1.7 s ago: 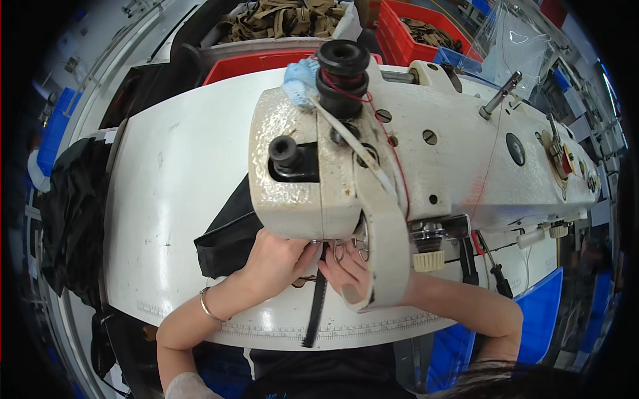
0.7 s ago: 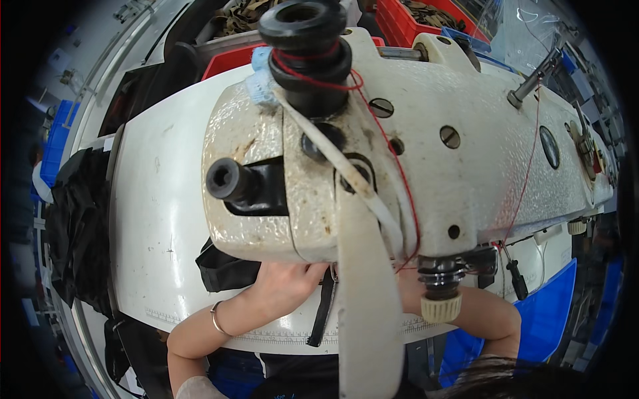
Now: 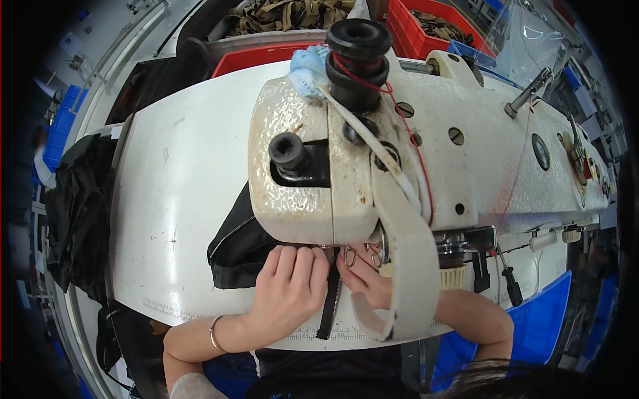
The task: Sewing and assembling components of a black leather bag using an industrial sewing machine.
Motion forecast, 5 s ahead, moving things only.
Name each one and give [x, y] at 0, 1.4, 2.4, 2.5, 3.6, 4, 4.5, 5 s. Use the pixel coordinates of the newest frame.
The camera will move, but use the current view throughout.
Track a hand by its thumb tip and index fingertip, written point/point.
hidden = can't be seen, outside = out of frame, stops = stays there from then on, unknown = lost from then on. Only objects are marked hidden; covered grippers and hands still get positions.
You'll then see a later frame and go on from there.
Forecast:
black zippered bag panel with grey stripe: [240, 244] [241, 246] [238, 239] [239, 237] [292, 261] [294, 263] [288, 247] [286, 269]
left hand: [310, 270]/[311, 256] [314, 276]/[327, 258] [318, 270]/[333, 252] [320, 265]/[335, 248] [309, 343]/[322, 336] [309, 340]/[322, 334] [265, 277]/[277, 267] [314, 329]/[324, 318]
right hand: [360, 280]/[349, 268] [360, 291]/[355, 282] [367, 266]/[342, 255] [371, 262]/[343, 252] [358, 325]/[350, 316] [361, 326]/[352, 319] [360, 325]/[349, 316] [363, 329]/[356, 317]

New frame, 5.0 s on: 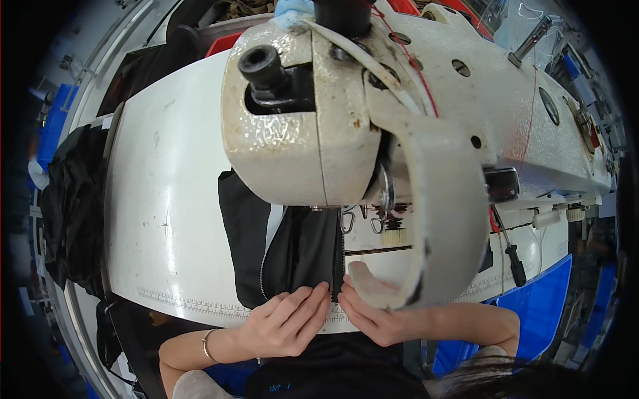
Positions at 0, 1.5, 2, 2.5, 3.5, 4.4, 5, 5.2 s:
black zippered bag panel with grey stripe: [280, 247] [278, 252] [250, 237] [246, 236] hidden [246, 224] [250, 134] [236, 175]
left hand: [311, 310]/[321, 298] [317, 312]/[332, 291] [316, 260]/[332, 241] [305, 240]/[316, 230] [303, 272]/[315, 258] [316, 249]/[329, 237] [306, 215]/[315, 196] [299, 242]/[309, 225]
right hand: [362, 309]/[354, 297] [365, 314]/[355, 298] [363, 273]/[355, 262] [359, 255]/[357, 248] [370, 255]/[368, 246] [376, 240]/[363, 232] [372, 232]/[363, 217] [364, 236]/[360, 232]

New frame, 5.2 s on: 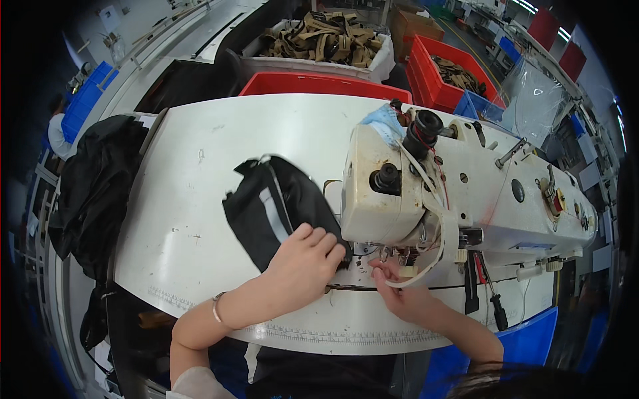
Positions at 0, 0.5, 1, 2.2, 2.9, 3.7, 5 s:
black zippered bag panel with grey stripe: [278, 209] [264, 319] [401, 353] [466, 372] [465, 368] [466, 370] [531, 393]
left hand: [321, 275]/[333, 261] [329, 366]/[353, 362] outside/[330, 394] [339, 364]/[351, 359] [333, 344]/[345, 343] [335, 349]/[349, 346] unknown
right hand: [375, 277]/[370, 274] [291, 330]/[301, 311] [417, 374]/[423, 378] [436, 373]/[448, 360] [440, 369]/[446, 363] [441, 371]/[446, 367] [542, 285]/[556, 274]

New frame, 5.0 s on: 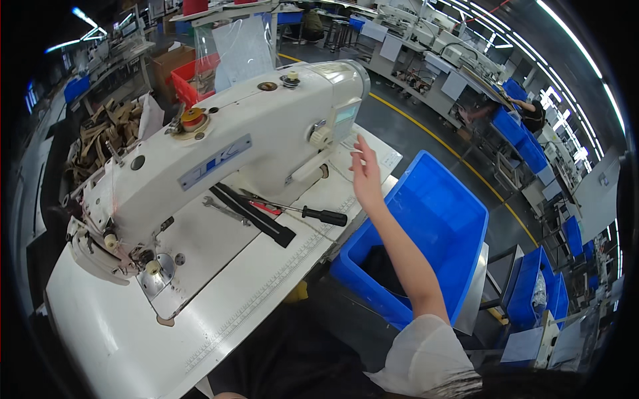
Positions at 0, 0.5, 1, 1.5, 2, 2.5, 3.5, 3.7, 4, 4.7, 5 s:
left hand: outside outside outside outside outside/[282, 394] outside outside/[311, 392] outside/[315, 389] outside/[323, 386] [243, 332]/[250, 299] [244, 331]/[252, 296]
right hand: [355, 157]/[359, 136] [337, 155]/[340, 132] [333, 161]/[334, 137] [336, 161]/[332, 139] [332, 163]/[333, 139] [339, 167]/[338, 144] [331, 160]/[341, 132] [330, 160]/[340, 133] [331, 162]/[340, 133] [326, 168]/[331, 141] [328, 164]/[337, 140]

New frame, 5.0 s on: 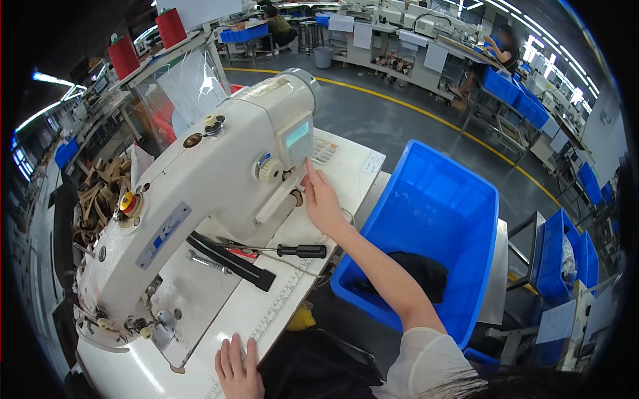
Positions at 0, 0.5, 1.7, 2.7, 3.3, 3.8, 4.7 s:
right hand: [307, 187]/[310, 159] [307, 185]/[307, 155] [310, 184]/[307, 153] [308, 177]/[307, 143] [313, 172]/[310, 139] [314, 170]/[309, 139] [318, 178]/[309, 156]

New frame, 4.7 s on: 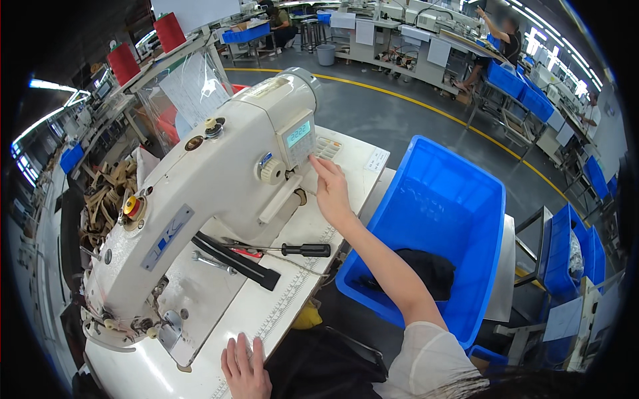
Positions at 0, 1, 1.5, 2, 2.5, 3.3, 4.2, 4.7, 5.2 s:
left hand: [260, 368]/[258, 339] [259, 366]/[258, 339] [260, 367]/[258, 339] [261, 368]/[257, 340] [262, 366]/[258, 340] [261, 370]/[259, 342] [273, 361]/[264, 336] stops
right hand: [322, 176]/[312, 154] [313, 187]/[310, 159] [319, 180]/[312, 152] [321, 177]/[312, 151] [320, 178]/[313, 153] [323, 174]/[314, 151] [337, 165]/[329, 144] stops

